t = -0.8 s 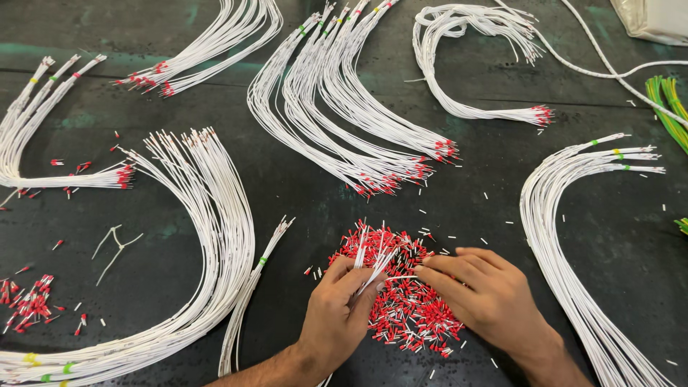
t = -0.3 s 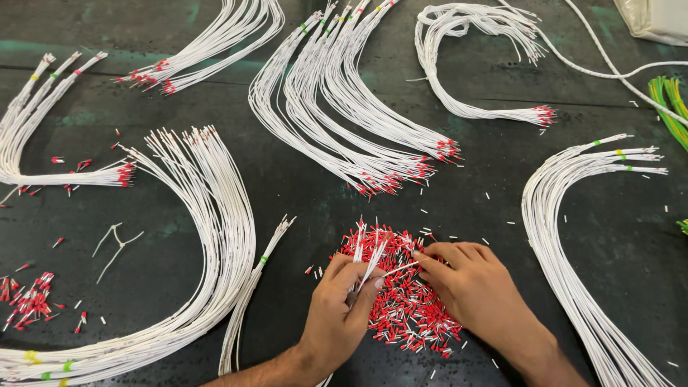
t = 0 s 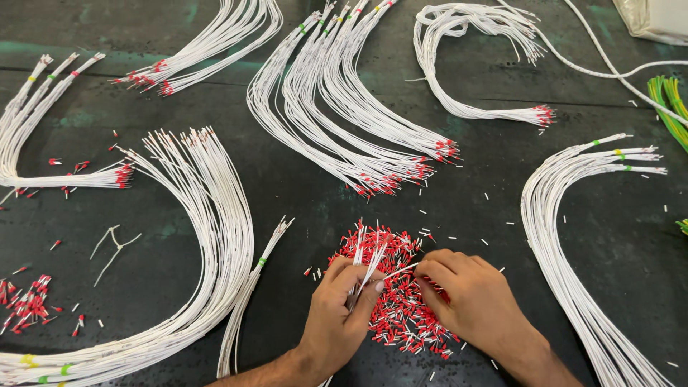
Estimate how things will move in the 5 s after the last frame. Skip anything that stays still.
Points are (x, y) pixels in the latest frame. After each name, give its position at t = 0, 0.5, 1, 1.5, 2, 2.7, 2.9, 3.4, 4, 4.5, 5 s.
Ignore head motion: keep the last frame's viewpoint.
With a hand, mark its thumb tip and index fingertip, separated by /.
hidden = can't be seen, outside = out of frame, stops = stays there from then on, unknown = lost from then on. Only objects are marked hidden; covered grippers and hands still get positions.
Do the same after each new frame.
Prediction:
small red wire ferrule: hidden (431, 261) (426, 258) (424, 260) (419, 273) hidden hidden hidden hidden hidden hidden
right hand: (424, 287)/(423, 275) (437, 271)/(434, 258) (442, 262)/(432, 252) (439, 267)/(428, 252) (431, 275)/(420, 268) (412, 296)/(415, 284) (410, 297)/(411, 282) (410, 289)/(411, 279) (418, 281)/(415, 267) (445, 265)/(438, 254) (443, 265)/(434, 250)

